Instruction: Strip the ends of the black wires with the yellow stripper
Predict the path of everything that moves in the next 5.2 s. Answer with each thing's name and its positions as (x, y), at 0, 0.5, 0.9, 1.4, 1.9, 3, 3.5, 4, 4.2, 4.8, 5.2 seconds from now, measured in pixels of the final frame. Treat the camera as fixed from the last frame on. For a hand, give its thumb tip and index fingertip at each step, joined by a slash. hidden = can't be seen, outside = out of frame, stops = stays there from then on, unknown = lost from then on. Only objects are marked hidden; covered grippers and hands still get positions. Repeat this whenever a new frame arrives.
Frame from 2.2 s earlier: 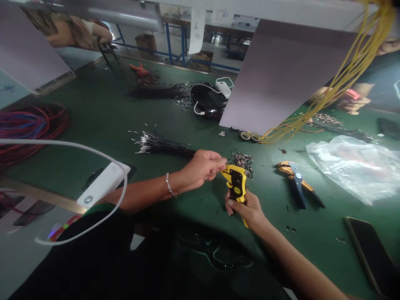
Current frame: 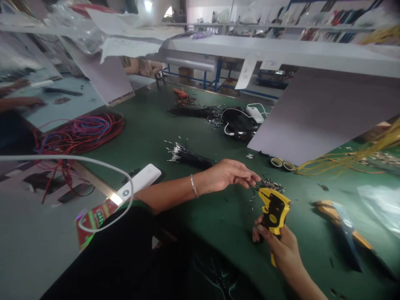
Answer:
yellow wire stripper: (274, 217) (280, 216) (282, 213) (270, 215) (259, 218) (256, 227) (259, 230) (254, 225) (262, 222) (261, 218) (285, 215)
short black wire: (253, 182) (246, 180) (256, 182) (267, 178) (268, 184) (266, 194) (267, 193) (261, 188) (260, 185) (254, 174) (254, 168)
left hand: (253, 177)/(252, 179) (250, 183)/(246, 180) (254, 184)/(249, 191) (262, 173)/(265, 188) (270, 184)/(258, 197) (270, 191)/(254, 208) (272, 190)/(257, 207) (267, 186)/(252, 196) (267, 182)/(253, 192) (262, 171)/(250, 182) (254, 162)/(250, 173)
right hand: (257, 223)/(258, 224) (266, 225)/(266, 225) (268, 225)/(267, 222) (264, 230)/(265, 226) (257, 231)/(257, 225) (259, 238)/(257, 226) (261, 239)/(258, 229) (260, 238)/(256, 228) (255, 234)/(254, 233) (254, 231)/(254, 228) (269, 226)/(266, 220)

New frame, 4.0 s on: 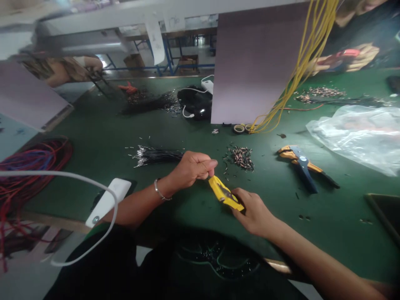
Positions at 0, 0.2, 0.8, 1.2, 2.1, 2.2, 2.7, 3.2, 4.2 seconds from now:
yellow wire stripper: (228, 197) (232, 192) (230, 189) (246, 180) (242, 180) (242, 180) (238, 188) (242, 171) (262, 164)
short black wire: (216, 165) (213, 163) (207, 153) (207, 148) (217, 160) (220, 164) (221, 172) (216, 159) hidden
left hand: (218, 162)/(211, 176) (217, 158)/(210, 172) (212, 148)/(206, 162) (205, 142)/(204, 154) (216, 162)/(216, 162) (222, 172)/(224, 168) (226, 178)/(223, 179) (213, 153)/(221, 155) unknown
right hand: (235, 206)/(230, 199) (227, 207)/(228, 205) (225, 204)/(226, 201) (235, 195)/(233, 190) (239, 197)/(229, 186) (239, 197)/(228, 185) (235, 210)/(222, 197) (223, 184)/(225, 174) (241, 172)/(246, 167)

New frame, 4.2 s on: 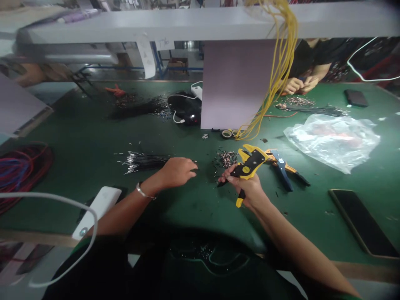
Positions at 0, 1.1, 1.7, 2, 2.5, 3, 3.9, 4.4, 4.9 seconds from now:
yellow wire stripper: (246, 169) (241, 172) (231, 182) (229, 183) (227, 184) (227, 186) (225, 186) (228, 186) (228, 184)
short black wire: hidden (213, 183) (206, 170) (207, 170) (206, 172) (205, 173) (204, 172) (198, 172) (192, 163)
right hand: (228, 177)/(233, 172) (224, 182)/(227, 177) (221, 198)/(217, 191) (218, 199)/(215, 193) (218, 201)/(215, 196) (216, 203)/(216, 199) (211, 197)/(218, 197) (213, 196)/(222, 196) (214, 194)/(221, 193)

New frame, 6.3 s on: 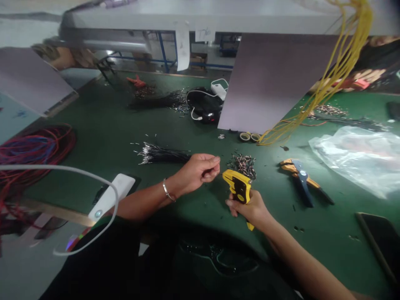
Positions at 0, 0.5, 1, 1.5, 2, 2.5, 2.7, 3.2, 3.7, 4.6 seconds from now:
yellow wire stripper: (241, 191) (236, 192) (238, 191) (237, 189) (232, 189) (250, 185) (252, 188) (248, 181) (245, 183) (245, 184)
short black wire: (218, 163) (216, 160) (220, 164) (224, 169) (224, 177) (215, 159) (214, 158) (222, 169) (226, 179) (222, 171)
left hand: (222, 159)/(215, 171) (221, 159)/(212, 169) (224, 162)/(215, 174) (225, 168)/(219, 180) (226, 177)/(221, 189) (218, 157)/(212, 168) (217, 155)/(210, 166) (224, 167)/(217, 178) (230, 177)/(219, 185) (225, 171)/(216, 180)
right hand: (226, 201)/(232, 201) (226, 200)/(231, 201) (229, 199)/(232, 202) (229, 198)/(233, 202) (228, 197)/(234, 201) (235, 195)/(238, 191) (235, 200)/(236, 190) (229, 194)/(229, 188) (225, 195)/(227, 191) (229, 196)/(230, 190)

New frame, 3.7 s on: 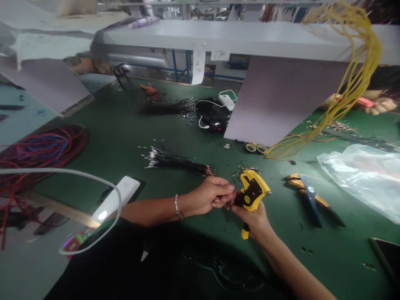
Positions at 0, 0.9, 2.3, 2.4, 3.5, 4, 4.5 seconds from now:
yellow wire stripper: (251, 196) (252, 197) (251, 199) (250, 199) (245, 202) (242, 205) (241, 206)
short black wire: (233, 191) (229, 182) (217, 164) (218, 165) (212, 167) (216, 171) (217, 172)
left hand: (237, 188)/(226, 196) (233, 182)/(222, 190) (220, 162)/(214, 171) (221, 162)/(214, 172) (219, 159)/(212, 167) (223, 164)/(215, 171) (224, 166)/(216, 172)
right hand: (231, 206)/(233, 202) (234, 208)/(235, 201) (233, 205)/(233, 197) (234, 205)/(233, 197) (239, 222)/(228, 212) (235, 227)/(225, 217) (235, 227)/(225, 220)

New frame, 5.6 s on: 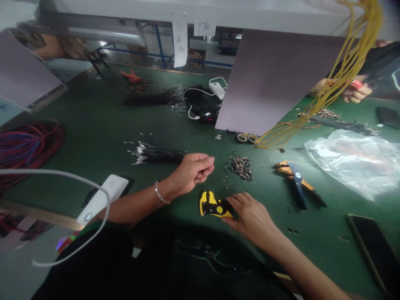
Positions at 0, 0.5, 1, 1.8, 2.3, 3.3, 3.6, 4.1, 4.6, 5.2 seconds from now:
yellow wire stripper: (220, 208) (221, 209) (221, 209) (221, 209) (221, 209) (222, 209) (244, 194) (240, 186) (234, 184) (238, 179)
short black wire: (213, 161) (218, 170) (226, 179) (225, 186) (215, 167) (211, 161) (207, 155) (208, 163) (209, 162) (208, 174)
left hand: (217, 159)/(210, 171) (221, 166)/(213, 179) (227, 179)/(220, 191) (229, 184)/(219, 194) (218, 165)/(211, 175) (215, 158)/(206, 168) (209, 151)/(201, 163) (212, 155)/(204, 167) (210, 153)/(206, 164) (217, 162)/(211, 174)
right hand: (226, 214)/(226, 204) (220, 188)/(214, 187) (226, 190)/(223, 196) (247, 178)/(245, 185) (243, 174)/(243, 181) (236, 220)/(228, 200) (250, 212)/(239, 196) (235, 210)/(228, 187) (230, 209)/(224, 185) (232, 203)/(228, 185)

